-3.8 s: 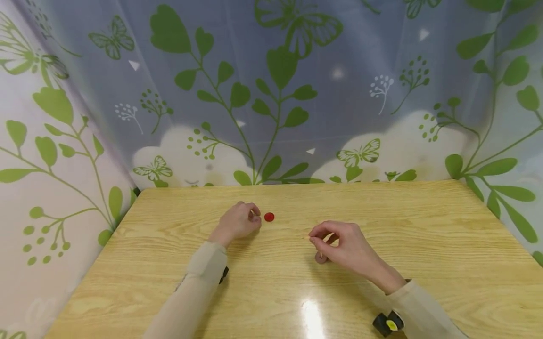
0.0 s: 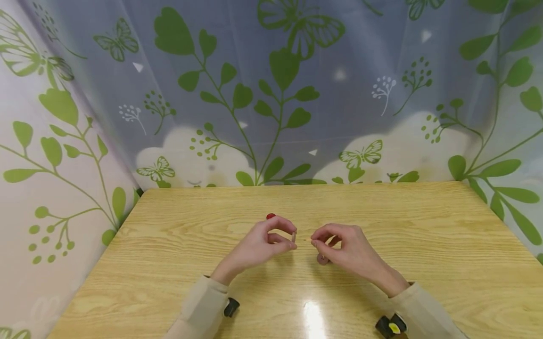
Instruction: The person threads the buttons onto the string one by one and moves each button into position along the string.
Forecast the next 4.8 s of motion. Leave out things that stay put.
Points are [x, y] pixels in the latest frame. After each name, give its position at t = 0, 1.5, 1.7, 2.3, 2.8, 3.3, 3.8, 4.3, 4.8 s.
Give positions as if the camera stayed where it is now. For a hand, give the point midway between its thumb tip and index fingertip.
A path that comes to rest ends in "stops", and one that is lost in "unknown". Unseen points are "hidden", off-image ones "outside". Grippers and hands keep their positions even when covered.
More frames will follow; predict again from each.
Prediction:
pink button: [294, 237] [303, 242] stops
left hand: [293, 235] [302, 240] stops

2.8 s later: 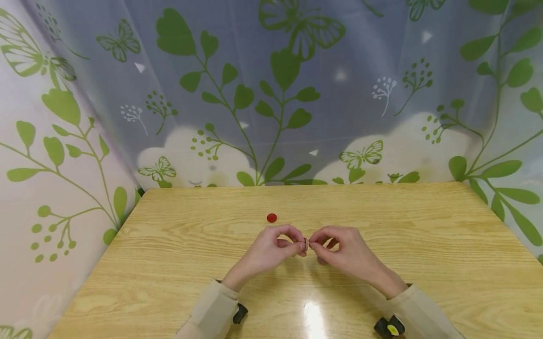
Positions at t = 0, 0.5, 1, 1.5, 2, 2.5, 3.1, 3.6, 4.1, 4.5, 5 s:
pink button: [305, 244] [305, 243] [305, 243] [306, 244] [306, 244] [307, 245] [308, 248] [308, 251] [310, 254] stops
right hand: [309, 242] [307, 241] [304, 241] [305, 242] [305, 243] [305, 243] [307, 245] [308, 248] [308, 251] [310, 254] [313, 254]

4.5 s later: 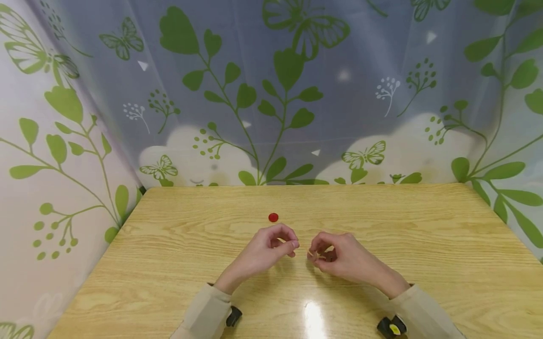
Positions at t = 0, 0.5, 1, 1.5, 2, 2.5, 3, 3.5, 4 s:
right hand: [312, 254] [315, 254] [316, 254] [315, 254] [315, 251] [306, 243] stops

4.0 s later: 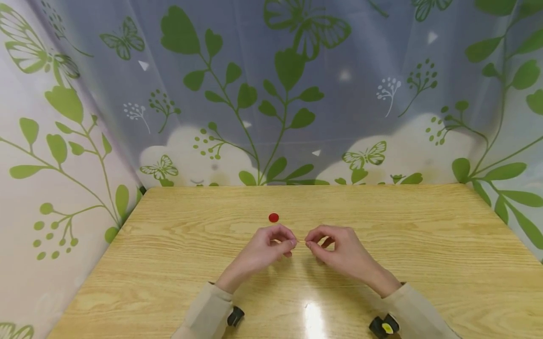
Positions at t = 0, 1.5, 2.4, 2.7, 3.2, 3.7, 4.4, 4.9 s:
red button: [273, 218] [273, 218] [274, 217] [274, 214] [281, 220] [288, 230] [296, 238] [300, 240]
thin yellow string: [302, 241] [310, 241] [312, 241] [312, 242] [313, 240] [316, 240] [312, 242] [311, 242]
left hand: [294, 238] [275, 214] [276, 216] [277, 213] [282, 219] [288, 228] [296, 234] [300, 236]
right hand: [305, 240] [309, 240] [311, 241] [312, 241] [313, 239] [316, 237] [311, 240] [310, 241]

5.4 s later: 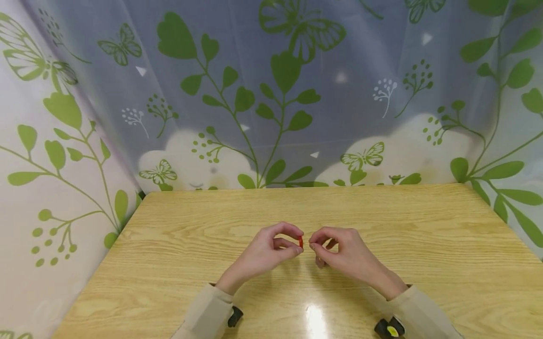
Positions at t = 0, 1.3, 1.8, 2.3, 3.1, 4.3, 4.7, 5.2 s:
red button: [301, 242] [305, 243] [307, 243] [306, 242] [306, 244] [308, 247] [308, 249] [308, 251]

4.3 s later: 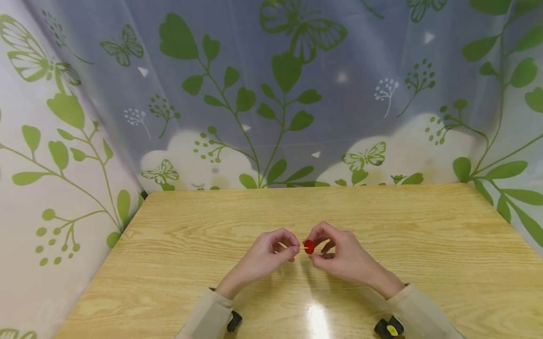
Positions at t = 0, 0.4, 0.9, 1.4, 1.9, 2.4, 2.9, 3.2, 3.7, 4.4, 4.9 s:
red button: [309, 247] [309, 249] [309, 251] [310, 255] [310, 257] [310, 258] [310, 261] [310, 262] [310, 262] [310, 260] [293, 236]
pink button: [320, 263] [320, 263] [320, 263] [320, 263] [320, 263] [320, 263] [320, 263] [320, 263] [320, 263] [318, 261] [301, 236]
thin yellow string: [303, 248] [302, 249] [302, 250] [302, 251] [302, 252] [302, 253] [301, 254] [301, 255] [301, 255] [304, 256] [304, 236]
pink button: hidden hidden hidden hidden hidden hidden hidden [326, 261] [326, 261] [325, 260] [307, 237]
pink button: hidden hidden hidden hidden hidden hidden hidden [332, 260] [332, 260] [331, 259] [314, 237]
pink button: hidden hidden hidden hidden hidden hidden hidden hidden [342, 260] [341, 259] [325, 236]
pink button: hidden hidden hidden hidden hidden hidden hidden hidden [356, 260] [356, 259] [340, 236]
left hand: [298, 245] [296, 246] [295, 246] [295, 245] [295, 245] [295, 245] [293, 246] [292, 246] [289, 246] [284, 243] [262, 225]
right hand: [310, 246] [309, 247] [309, 250] [310, 253] [310, 256] [310, 257] [314, 255] [329, 246] [352, 247] [357, 252] [347, 230]

